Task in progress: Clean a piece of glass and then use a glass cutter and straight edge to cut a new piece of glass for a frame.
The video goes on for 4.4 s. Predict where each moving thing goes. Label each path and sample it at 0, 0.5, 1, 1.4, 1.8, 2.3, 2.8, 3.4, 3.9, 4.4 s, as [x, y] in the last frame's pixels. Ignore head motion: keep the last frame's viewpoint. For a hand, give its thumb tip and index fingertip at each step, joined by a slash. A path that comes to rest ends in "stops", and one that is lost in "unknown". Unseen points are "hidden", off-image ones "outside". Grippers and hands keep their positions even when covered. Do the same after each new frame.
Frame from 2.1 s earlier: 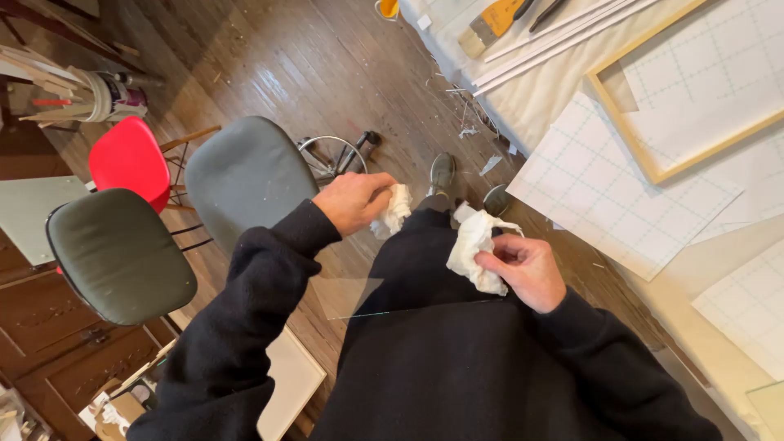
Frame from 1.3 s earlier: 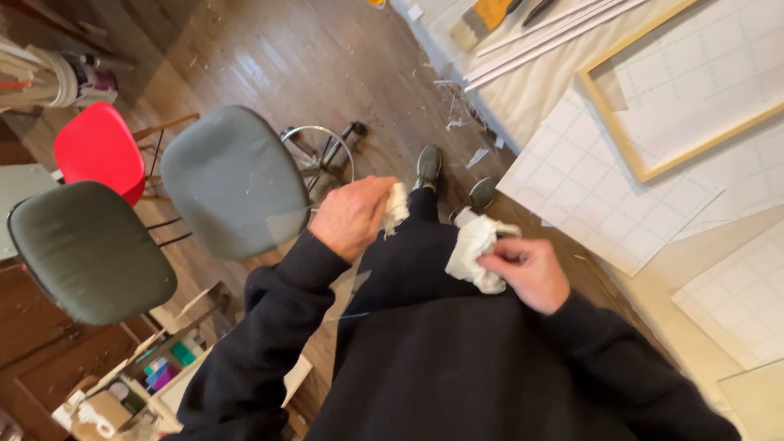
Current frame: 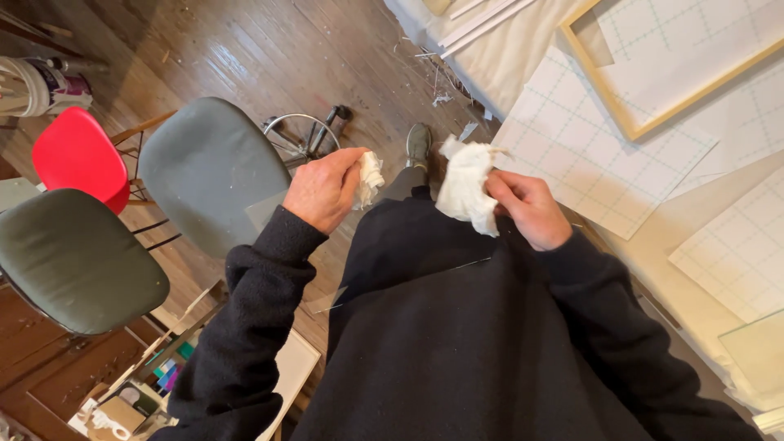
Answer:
clear glass pane: [374, 230] [374, 223] [366, 221] [378, 217] [381, 212] [386, 198] [386, 213] [391, 195] [391, 200] [397, 203]
folded white paper towel: [368, 179] [370, 173] [358, 166] [383, 164] [408, 160] [407, 145] [408, 163] [415, 143] [410, 152] [424, 150]
crumpled white paper towel: [468, 186] [474, 234] [473, 230] [487, 223] [441, 193] [440, 139] [416, 241] [448, 237] [450, 158] [455, 187]
left hand: [360, 166]/[364, 154] [354, 163]/[358, 149] [344, 158]/[348, 146] [373, 153]/[380, 143] [400, 157]/[403, 140] [399, 160]/[402, 142] [399, 151]/[403, 139] [399, 137]/[406, 121] [401, 146]/[409, 132] [409, 148]/[416, 133]
right hand: [492, 185]/[479, 189] [475, 243]/[479, 242] [477, 240]/[482, 234] [502, 220]/[495, 195] [470, 206]/[441, 192] [453, 194]/[433, 184] [452, 184]/[432, 166] [468, 227]/[461, 222] [466, 193]/[456, 183] [476, 193]/[465, 188]

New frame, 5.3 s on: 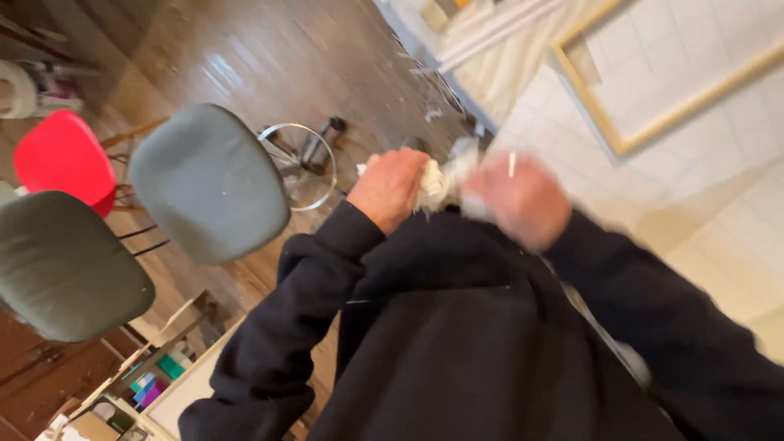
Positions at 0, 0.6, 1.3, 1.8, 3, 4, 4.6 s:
clear glass pane: [402, 233] [400, 225] [401, 235] [400, 232] [400, 249] [393, 238] outside
folded white paper towel: [431, 185] [424, 173] [428, 187] [429, 187] [423, 205] [370, 204] outside
crumpled white paper towel: [467, 178] [462, 148] [465, 169] [457, 201] [499, 193] [563, 225] outside
left hand: [419, 183]/[424, 169] [414, 179]/[420, 167] [415, 201]/[423, 185] [413, 192]/[423, 175] [410, 199]/[419, 185] [372, 203]/[373, 195] outside
right hand: [469, 213]/[456, 205] [463, 208]/[455, 201] [467, 196]/[460, 189] [482, 192]/[471, 183] [508, 202]/[509, 186] [573, 224]/[564, 213] outside

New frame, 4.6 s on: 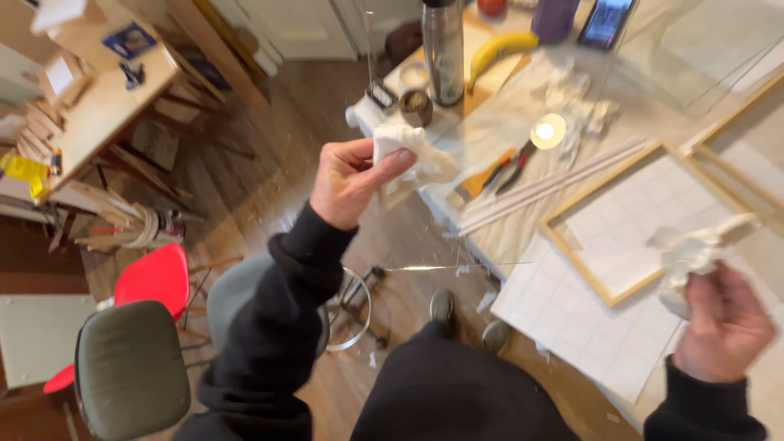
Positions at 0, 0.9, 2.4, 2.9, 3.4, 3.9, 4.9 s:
clear glass pane: [451, 147] [643, 103] [523, 166] [530, 137] [535, 130] [540, 153] [564, 168]
folded white paper towel: [413, 159] [513, 166] [428, 188] [430, 175] [438, 164] [460, 186] [468, 175]
crumpled white paper towel: [695, 257] outside outside outside outside outside [405, 52]
left hand: [410, 163]/[418, 151] [508, 174]/[516, 145] [424, 188]/[433, 168] [455, 180]/[455, 160] [454, 175]/[460, 156] [444, 184]/[454, 159] [444, 170]/[454, 100]
right hand: [695, 277]/[705, 259] outside [507, 26]/outside [450, 68]/[409, 41] [431, 101]/[407, 58] [484, 76]/[440, 31] [511, 101]/[453, 88]

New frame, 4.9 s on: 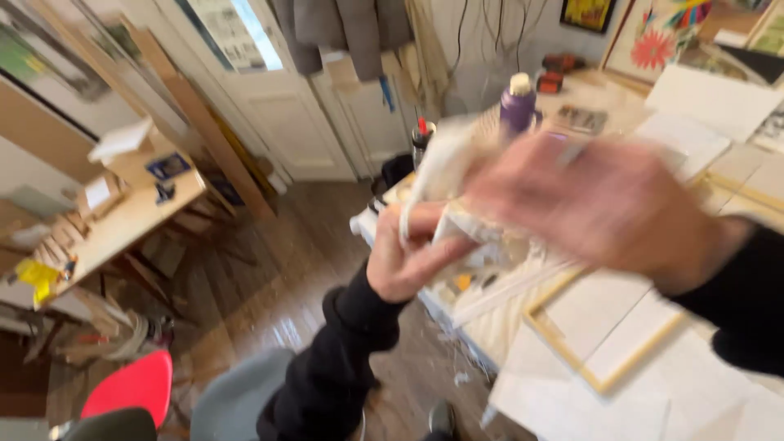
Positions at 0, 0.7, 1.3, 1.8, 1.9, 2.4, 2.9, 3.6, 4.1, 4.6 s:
clear glass pane: [539, 233] [552, 218] [556, 222] [560, 215] [548, 234] [540, 243] [537, 202] [586, 198] [551, 215] [417, 301]
folded white paper towel: [478, 235] [473, 219] [472, 222] [484, 213] [460, 232] [464, 226] [453, 194] [501, 189] [481, 209] [394, 267]
crumpled white paper towel: [447, 159] [487, 132] [460, 134] [523, 62] [464, 165] outside [575, 188] outside [570, 20] [579, 301]
left hand: [462, 230]/[469, 188] [476, 226]/[490, 212] [477, 214]/[492, 205] [469, 216]/[483, 205] [465, 213]/[475, 192] [449, 224]/[463, 215] [441, 181]/[457, 176] [500, 183]/[512, 181] [464, 194]/[477, 185] [380, 265]/[394, 257]
right hand: [504, 188]/[473, 179] [536, 179]/[525, 141] [511, 183]/[476, 164] [533, 140]/[532, 103] [512, 209]/[480, 188] [748, 44]/[739, 1] [617, 252]/[594, 202] [580, 107]/[571, 34] [599, 126]/[599, 61] [603, 306]/[592, 285]

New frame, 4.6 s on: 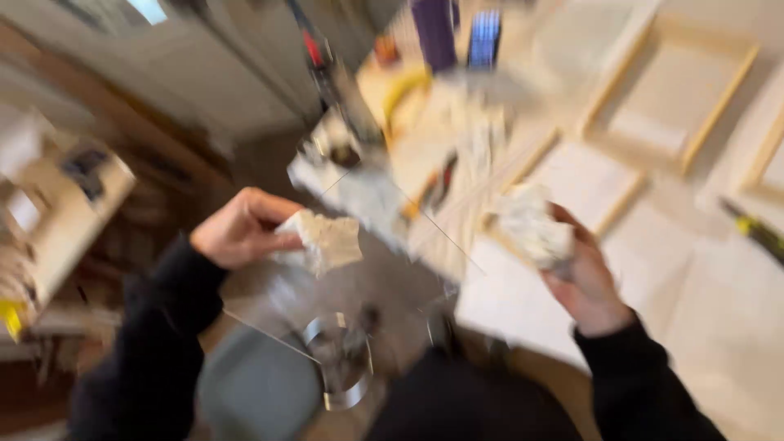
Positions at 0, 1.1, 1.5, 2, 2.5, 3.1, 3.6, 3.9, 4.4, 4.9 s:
clear glass pane: [355, 269] [374, 364] [376, 365] [377, 371] [376, 366] [375, 362] [375, 369] [373, 366] [368, 363] [365, 317]
folded white paper towel: [321, 240] [375, 334] [374, 336] [374, 342] [376, 339] [376, 336] [377, 340] [373, 339] [363, 335] [360, 303]
crumpled white paper towel: [534, 228] [438, 355] [444, 372] [429, 333] [447, 382] [440, 376] [435, 350] [440, 386] [431, 362] [657, 365]
left hand: [303, 241]/[320, 229] [378, 330]/[373, 324] [377, 335]/[372, 326] [375, 341]/[373, 327] [378, 340]/[375, 327] [375, 337]/[377, 321] [378, 342]/[373, 330] [374, 339]/[369, 326] [364, 335]/[359, 323] [358, 305]/[363, 301]
right hand: [557, 228]/[544, 208] [436, 352]/[435, 352] [439, 355]/[440, 356] [427, 339]/[427, 342] [440, 373]/[442, 372] [437, 358]/[438, 359] [433, 342]/[434, 342] [441, 378]/[441, 378] [432, 359]/[435, 360] [650, 360]/[665, 361]

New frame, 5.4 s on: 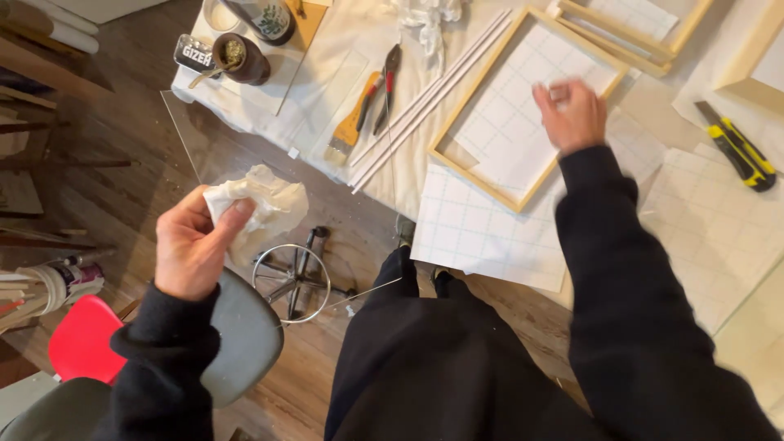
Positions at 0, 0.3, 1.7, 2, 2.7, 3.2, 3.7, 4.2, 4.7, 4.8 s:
clear glass pane: [282, 202] [262, 182] [407, 96] [403, 91] [407, 94] [408, 98] [409, 100] [409, 101] [407, 87] [409, 87]
folded white paper towel: [260, 206] [233, 184] [360, 82] [367, 84] [371, 87] [372, 91] [373, 94] [375, 94] [392, 103] [394, 105]
light wooden picture frame: [528, 110] [542, 115] [568, 213] [570, 219] [567, 226] [567, 234] [567, 237] [564, 235] [560, 229] [561, 228]
left hand: [247, 207]/[250, 198] [215, 180]/[223, 170] [350, 81]/[350, 76] [362, 86]/[359, 68] [365, 88]/[363, 80] [366, 94]/[362, 84] [366, 99]/[361, 90] [367, 101]/[362, 90] [390, 127]/[380, 114] [392, 129]/[383, 114]
right hand: [538, 88]/[556, 86] [519, 20]/outside [598, 254]/[610, 229] [588, 236]/[601, 213] [581, 225]/[593, 207] [579, 225]/[591, 211] [578, 230]/[591, 216] [573, 225]/[588, 212] [567, 213]/[584, 199] [566, 212]/[584, 197]

